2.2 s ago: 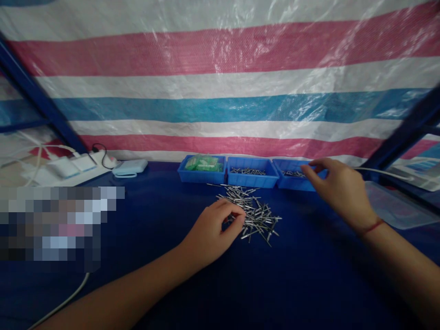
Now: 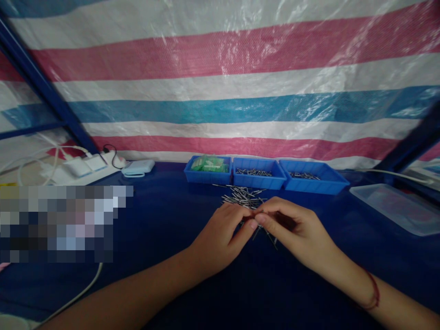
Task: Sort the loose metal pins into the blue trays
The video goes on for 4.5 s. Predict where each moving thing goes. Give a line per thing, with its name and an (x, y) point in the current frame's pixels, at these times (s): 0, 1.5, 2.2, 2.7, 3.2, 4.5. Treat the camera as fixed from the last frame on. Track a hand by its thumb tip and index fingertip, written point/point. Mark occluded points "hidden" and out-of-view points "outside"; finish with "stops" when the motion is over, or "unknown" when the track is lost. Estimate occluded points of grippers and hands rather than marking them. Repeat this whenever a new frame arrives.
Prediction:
thin metal pin: (253, 212) (261, 189) hidden hidden hidden hidden
left hand: (255, 223)/(257, 224) (251, 219)/(246, 219) (256, 240)/(250, 235) (259, 241)/(251, 234) (253, 233)/(247, 231) (252, 213)/(255, 216)
right hand: (257, 217)/(255, 219) (270, 198)/(267, 204) (279, 190)/(281, 185) (263, 213)/(259, 214) (259, 220)/(258, 222) (253, 226)/(250, 232)

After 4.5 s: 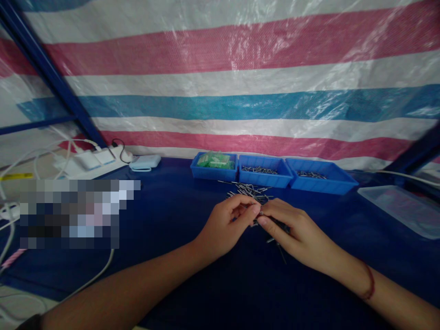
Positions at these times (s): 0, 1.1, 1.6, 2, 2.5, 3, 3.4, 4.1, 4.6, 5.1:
thin metal pin: hidden (262, 205) (269, 209) (319, 160) hidden hidden hidden hidden hidden hidden
thin metal pin: hidden hidden hidden hidden hidden hidden (264, 208) (265, 209) (258, 207) (311, 160)
left hand: (260, 209)/(263, 212) (256, 207)/(261, 204) (258, 208)/(261, 214) (255, 205)/(259, 206) (276, 242)/(268, 241) (258, 209)/(258, 214) (265, 216)/(264, 215) (265, 216)/(266, 218) (258, 211)/(258, 207) (267, 230)/(278, 225)
right hand: (260, 221)/(257, 227) (267, 211)/(264, 213) (273, 215)/(271, 216) (323, 166)/(325, 170) (291, 184)/(288, 178) (270, 208)/(263, 204) (269, 210)/(264, 213) (270, 213)/(263, 213) (268, 209)/(266, 210) (316, 168)/(313, 170)

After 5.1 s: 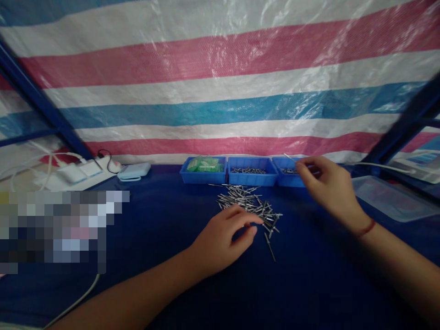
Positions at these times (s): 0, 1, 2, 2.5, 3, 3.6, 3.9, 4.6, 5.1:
thin metal pin: hidden hidden (247, 211) (246, 212) (241, 211) (266, 176) hidden hidden hidden
left hand: (253, 229)/(264, 224) (245, 212)/(247, 216) (248, 214)/(250, 223) (250, 217)/(251, 219) (245, 214)/(246, 216) (244, 213)/(245, 205) (252, 229)/(261, 224) (260, 239)/(253, 234) (249, 225)/(245, 228)
right hand: (296, 166)/(294, 168) (254, 210)/(247, 210) (249, 212)/(245, 213) (250, 211)/(245, 213) (250, 210)/(244, 209) (274, 183)/(269, 189) (304, 164)/(307, 175) (266, 194)/(268, 200) (258, 202)/(257, 208)

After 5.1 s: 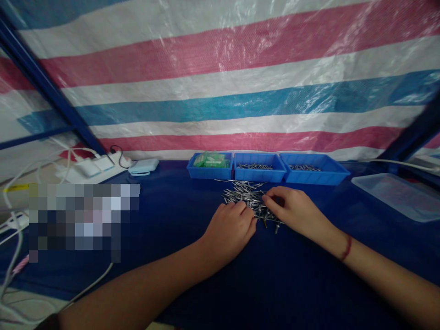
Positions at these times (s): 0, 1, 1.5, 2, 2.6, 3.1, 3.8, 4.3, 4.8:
left hand: (255, 219)/(251, 223) (250, 206)/(255, 211) (251, 207)/(255, 213) (251, 207)/(252, 208) (246, 201)/(248, 198) (253, 221)/(262, 216) (248, 206)/(249, 207) (247, 203)/(251, 205) (251, 205)/(254, 204)
right hand: (264, 197)/(263, 203) (253, 206)/(252, 209) (255, 205)/(252, 205) (254, 206)/(250, 203) (255, 200)/(252, 204) (313, 161)/(313, 163) (273, 187)/(270, 191) (258, 200)/(252, 198) (256, 202)/(253, 200)

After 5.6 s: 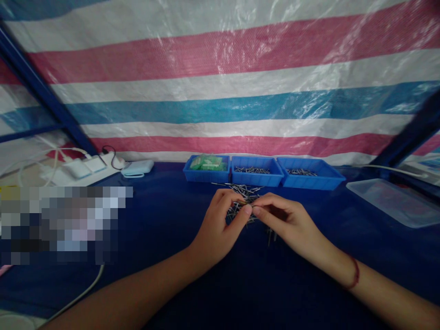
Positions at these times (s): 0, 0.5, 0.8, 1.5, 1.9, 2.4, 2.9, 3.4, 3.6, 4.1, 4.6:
left hand: (247, 208)/(247, 205) (261, 235)/(266, 237) (266, 243)/(269, 236) (256, 237)/(264, 233) (249, 224)/(260, 212) (247, 213)/(245, 192) (246, 207)/(248, 204) (248, 210)/(249, 211) (249, 210)/(249, 210) (248, 209)/(249, 210) (245, 205)/(247, 207)
right hand: (253, 210)/(249, 213) (314, 166)/(316, 173) (305, 168)/(307, 167) (270, 196)/(265, 189) (262, 219)/(257, 220) (257, 213)/(254, 219) (251, 216)/(251, 228) (249, 217)/(249, 230) (249, 217)/(251, 231) (250, 219)/(246, 222) (261, 212)/(259, 212)

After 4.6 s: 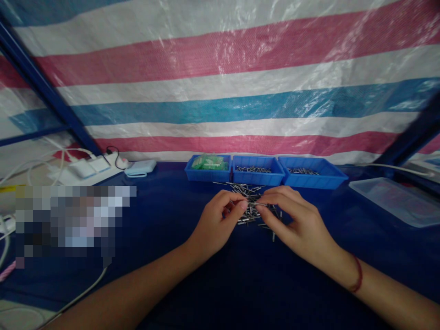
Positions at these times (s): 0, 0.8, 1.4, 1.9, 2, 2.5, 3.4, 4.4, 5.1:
left hand: (246, 203)/(248, 206) (250, 225)/(252, 220) (245, 210)/(249, 208) (245, 206)/(248, 198) (245, 206)/(246, 196) (249, 211)/(252, 210) (248, 209)/(250, 207) (251, 219)/(260, 219) (252, 230)/(262, 230)
right hand: (261, 210)/(259, 210) (300, 171)/(304, 170) (260, 209)/(254, 212) (256, 212)/(252, 215) (255, 213)/(252, 219) (258, 205)/(255, 205) (258, 207)/(252, 205) (313, 164)/(314, 164) (267, 210)/(259, 204)

